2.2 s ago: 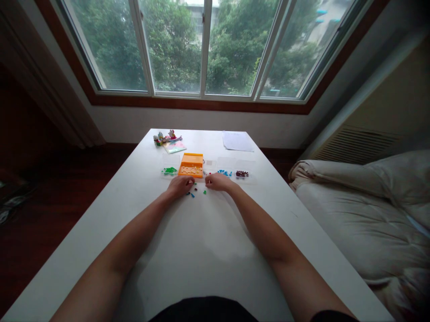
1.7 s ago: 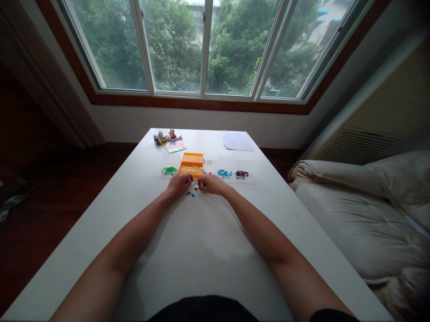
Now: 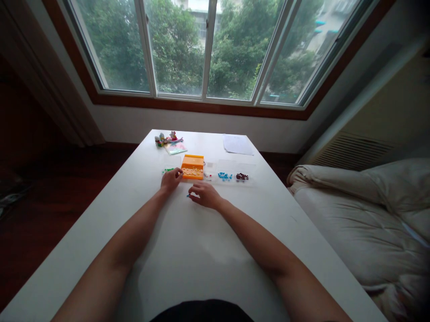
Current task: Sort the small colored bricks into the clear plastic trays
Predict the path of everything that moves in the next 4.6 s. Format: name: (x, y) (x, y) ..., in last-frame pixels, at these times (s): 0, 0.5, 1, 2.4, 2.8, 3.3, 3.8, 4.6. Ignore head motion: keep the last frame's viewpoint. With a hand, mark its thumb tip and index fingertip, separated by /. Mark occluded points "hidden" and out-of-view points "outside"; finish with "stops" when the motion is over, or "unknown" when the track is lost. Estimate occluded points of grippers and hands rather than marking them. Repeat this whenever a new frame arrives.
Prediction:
left hand: (182, 174)/(183, 174) (184, 176)/(184, 176) (190, 183)/(192, 182) (172, 169)/(171, 169) (172, 170)/(171, 169) (179, 172)/(180, 171) (184, 177)/(185, 176) (196, 188)/(198, 187)
right hand: (191, 196)/(191, 195) (192, 197)/(191, 197) (223, 172)/(221, 172) (194, 197)/(193, 196) (194, 195)/(193, 196) (219, 173)/(218, 174) (227, 172)/(226, 173) (212, 179)/(211, 179)

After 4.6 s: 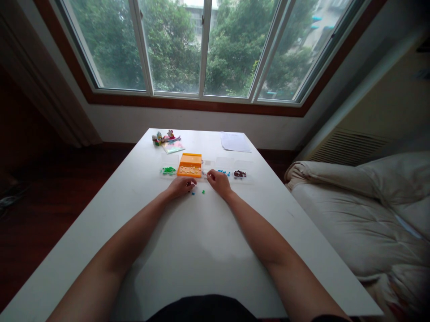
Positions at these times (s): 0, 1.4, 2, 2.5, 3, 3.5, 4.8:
left hand: (193, 185)/(196, 184) (179, 171)/(180, 170) (168, 169)/(167, 167) (179, 172)/(181, 172) (200, 190)/(203, 190) (203, 194)/(204, 195) (193, 179)/(193, 180)
right hand: (209, 176)/(208, 177) (193, 190)/(192, 188) (191, 194)/(191, 195) (217, 171)/(216, 172) (241, 167)/(241, 166) (230, 167)/(228, 166) (215, 173)/(213, 172)

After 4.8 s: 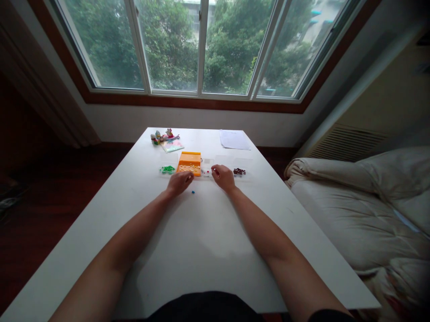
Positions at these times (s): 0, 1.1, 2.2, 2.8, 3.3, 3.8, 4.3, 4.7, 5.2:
clear box of green bricks: (167, 169) (167, 169) (167, 169) (169, 168) (174, 169) (180, 167) stops
orange plastic box: (189, 164) (189, 164) (189, 164) (189, 164) (195, 164) (200, 163) stops
small clear box of pale bricks: (206, 170) (206, 170) (206, 170) (206, 170) (206, 170) (218, 167) stops
clear box of blue bricks: (222, 171) (222, 171) (222, 171) (223, 171) (227, 170) (233, 169) stops
clear box of dark red bricks: (239, 172) (239, 172) (239, 172) (239, 172) (239, 172) (251, 171) stops
left hand: (192, 178)/(192, 179) (182, 174)/(184, 173) (197, 197)/(199, 182) (180, 178)/(177, 169) (187, 182)/(187, 171) (193, 178)/(193, 171) (190, 172)/(192, 171) stops
right hand: (214, 171)/(212, 171) (219, 167)/(219, 167) (203, 199)/(201, 183) (216, 181)/(217, 172) (218, 183)/(221, 172) (224, 179)/(226, 170) (223, 180)/(223, 171) (229, 174)/(229, 169) (244, 171)/(243, 169)

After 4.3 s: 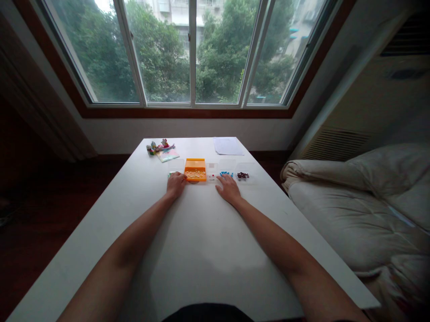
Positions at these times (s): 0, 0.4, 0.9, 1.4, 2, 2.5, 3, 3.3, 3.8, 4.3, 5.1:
left hand: (185, 180)/(187, 178) (183, 180)/(187, 177) (182, 180)/(185, 178) (184, 182)/(187, 178) (185, 182)/(187, 178) (190, 184)/(193, 183) (194, 202)/(196, 190) stops
right hand: (218, 186)/(218, 177) (223, 180)/(223, 174) (237, 176)/(236, 174) (234, 178)/(233, 176) (235, 178)/(234, 175) (205, 196)/(202, 191) (198, 203)/(196, 189) stops

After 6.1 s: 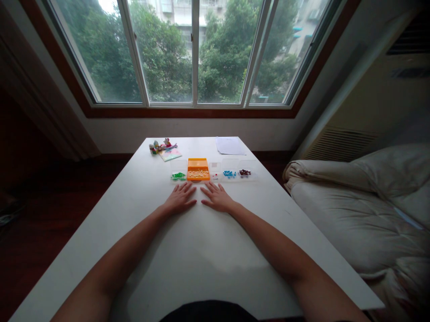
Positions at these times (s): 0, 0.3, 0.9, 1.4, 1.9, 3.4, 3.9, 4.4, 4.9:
small clear box of pale bricks: (215, 173) (215, 173) (215, 173) (215, 173) (215, 173) hidden hidden (219, 163) (202, 173)
clear box of blue bricks: (230, 174) (230, 174) (230, 174) (230, 174) (229, 173) (227, 175) (215, 184) (204, 198) (204, 198)

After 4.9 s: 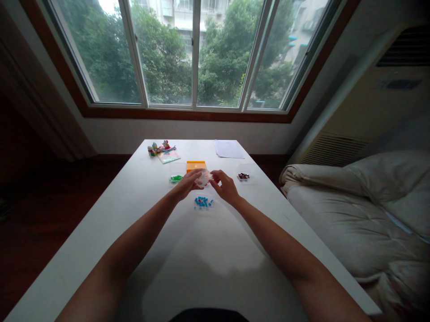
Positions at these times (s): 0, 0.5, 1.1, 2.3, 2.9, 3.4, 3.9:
small clear box of pale bricks: (204, 178) (171, 170) hidden (145, 180) stops
clear box of blue bricks: (204, 202) (204, 202) (204, 202) (213, 202) (207, 196) (200, 197) hidden
clear box of dark red bricks: (243, 176) (244, 176) (241, 176) (225, 171) (217, 192) (205, 193) (199, 191)
left hand: (202, 172)/(206, 171) (173, 169)/(170, 165) (153, 175)/(149, 169) (204, 210)/(207, 188) (208, 207)/(206, 186) (204, 205)/(203, 185) unknown
right hand: (211, 181)/(210, 175) (246, 173)/(246, 171) (248, 175)/(251, 175) (236, 163)/(233, 165) (220, 188)/(217, 186) (209, 194)/(204, 192) (208, 193)/(202, 190)

